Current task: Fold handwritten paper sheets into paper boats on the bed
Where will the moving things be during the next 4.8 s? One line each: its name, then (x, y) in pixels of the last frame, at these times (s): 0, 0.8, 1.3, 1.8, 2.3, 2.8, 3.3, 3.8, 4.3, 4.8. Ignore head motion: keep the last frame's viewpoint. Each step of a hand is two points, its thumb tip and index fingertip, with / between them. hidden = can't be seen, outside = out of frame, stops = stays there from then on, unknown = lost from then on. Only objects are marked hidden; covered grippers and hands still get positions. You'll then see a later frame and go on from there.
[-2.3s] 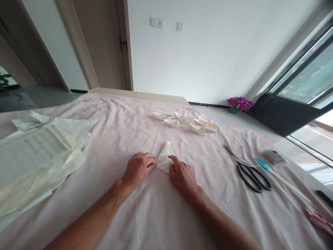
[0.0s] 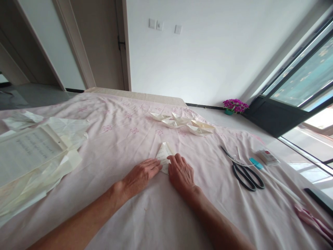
folded cream handwritten paper: (164, 158) (168, 163) (163, 158) (169, 163) (163, 157) stops
left hand: (153, 171)/(163, 168) (152, 174)/(163, 169) (158, 183)/(164, 168) (159, 179)/(163, 167) (164, 174)/(170, 168) (163, 175)/(165, 167) (163, 175)/(165, 166) (161, 169)/(165, 165) stops
right hand: (172, 164)/(168, 161) (190, 186)/(183, 184) (158, 162)/(154, 151) (177, 152)/(177, 146) (175, 152)/(168, 146) (174, 152)/(172, 152) (172, 155)/(168, 154) (170, 158)/(163, 154) (180, 158)/(175, 158) (175, 159)/(170, 157)

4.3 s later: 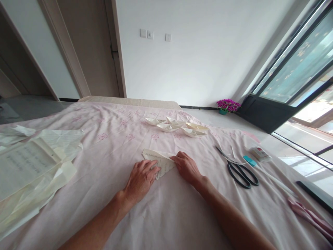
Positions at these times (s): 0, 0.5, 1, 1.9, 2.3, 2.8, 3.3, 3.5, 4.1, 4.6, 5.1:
folded cream handwritten paper: (160, 162) (159, 161) (157, 160) (160, 163) (161, 165) (165, 164) (163, 162) (161, 163) (163, 150) (161, 163) (161, 161)
left hand: (155, 174)/(161, 171) (156, 174)/(161, 170) (155, 174)/(160, 171) (158, 170)/(161, 158) (159, 172)/(162, 160) (158, 175)/(161, 161) (159, 171)/(161, 164) (154, 164)/(156, 162) (152, 147)/(153, 151) (149, 171)/(155, 169) (148, 167)/(146, 171)
right hand: (176, 161)/(171, 162) (171, 163)/(166, 161) (171, 164)/(159, 157) (169, 165)/(158, 160) (172, 168)/(165, 163) (192, 171)/(179, 166) (169, 165)/(170, 153) (171, 167)/(170, 160) (174, 153)/(174, 155) (171, 169)/(172, 171) (174, 166)/(177, 170)

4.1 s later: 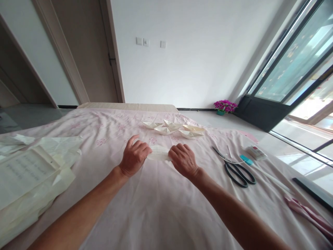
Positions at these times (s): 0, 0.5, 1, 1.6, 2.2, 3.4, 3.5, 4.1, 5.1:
folded cream handwritten paper: (159, 153) (158, 166) stops
left hand: (149, 150)/(150, 154) (147, 174)/(153, 172) (146, 170)/(144, 174) (148, 165)/(142, 167) (146, 164)/(151, 157) (151, 175)/(163, 169) (151, 175)/(162, 168) (154, 176)/(164, 169) (141, 173)/(146, 171)
right hand: (170, 155)/(171, 157) (169, 172)/(170, 173) (172, 168)/(174, 172) (172, 168)/(174, 169) (171, 168)/(173, 164) (174, 166)/(174, 161) (174, 167)/(174, 161) (174, 166)/(172, 161) (181, 175)/(177, 175)

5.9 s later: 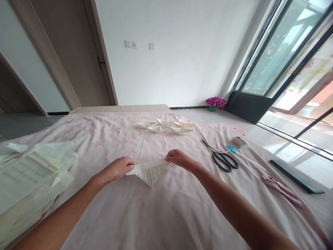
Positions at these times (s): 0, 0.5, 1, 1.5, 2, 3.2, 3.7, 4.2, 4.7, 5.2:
folded cream handwritten paper: (150, 172) (153, 171) (155, 170) (155, 170) (155, 171) (152, 175) (151, 174) (151, 172) (154, 160) (148, 170)
left hand: (134, 168)/(133, 172) (150, 172)/(156, 163) (152, 166)/(155, 164) (152, 164)/(153, 164) (151, 166)/(154, 165) (149, 179)/(156, 167) (143, 185)/(147, 169) (147, 178)/(147, 163) (147, 162)/(147, 163) (135, 168)/(148, 165)
right hand: (168, 159)/(168, 163) (170, 161)/(166, 161) (169, 160)/(165, 159) (169, 162)/(166, 160) (169, 163)/(166, 161) (159, 174)/(155, 165) (169, 170)/(165, 165) (161, 169)/(162, 161) (165, 157)/(164, 149) (161, 173)/(153, 170)

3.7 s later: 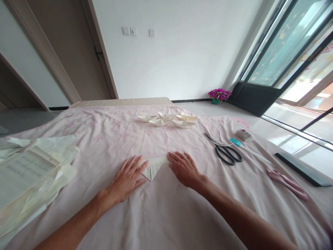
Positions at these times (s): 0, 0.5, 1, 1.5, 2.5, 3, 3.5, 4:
folded cream handwritten paper: (153, 167) (153, 166) (155, 154) (150, 164) (150, 162) stops
left hand: (145, 178)/(148, 163) (149, 172)/(149, 157) (149, 156)/(149, 157) (137, 162)/(149, 158) (141, 172)/(147, 173) (140, 174)/(148, 175) (140, 175)/(148, 174) (139, 173)/(149, 178)
right hand: (171, 164)/(167, 158) (163, 162)/(163, 154) (167, 150)/(166, 142) (163, 167)/(155, 163) (161, 174)/(154, 172) (156, 175)/(153, 177) (152, 174)/(153, 173) (154, 172)/(150, 170)

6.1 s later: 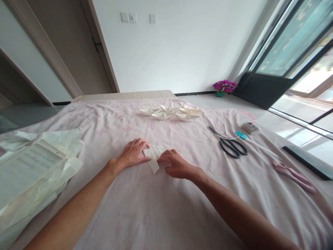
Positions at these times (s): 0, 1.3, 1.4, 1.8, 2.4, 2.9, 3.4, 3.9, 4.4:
folded cream handwritten paper: (155, 156) (150, 145) (150, 143) (152, 142) stops
left hand: (149, 158)/(148, 148) (151, 148)/(146, 139) (151, 145)/(147, 138) (155, 143)/(152, 139) (156, 141)/(153, 141) (156, 143)/(153, 141) (154, 139)/(154, 140) stops
right hand: (168, 167)/(158, 164) (157, 144)/(157, 137) (157, 144)/(157, 136) (159, 142)/(158, 135) (159, 140)/(157, 139) (159, 141)/(157, 140) (159, 140)/(158, 141) (159, 139)/(160, 141) (159, 139)/(161, 141)

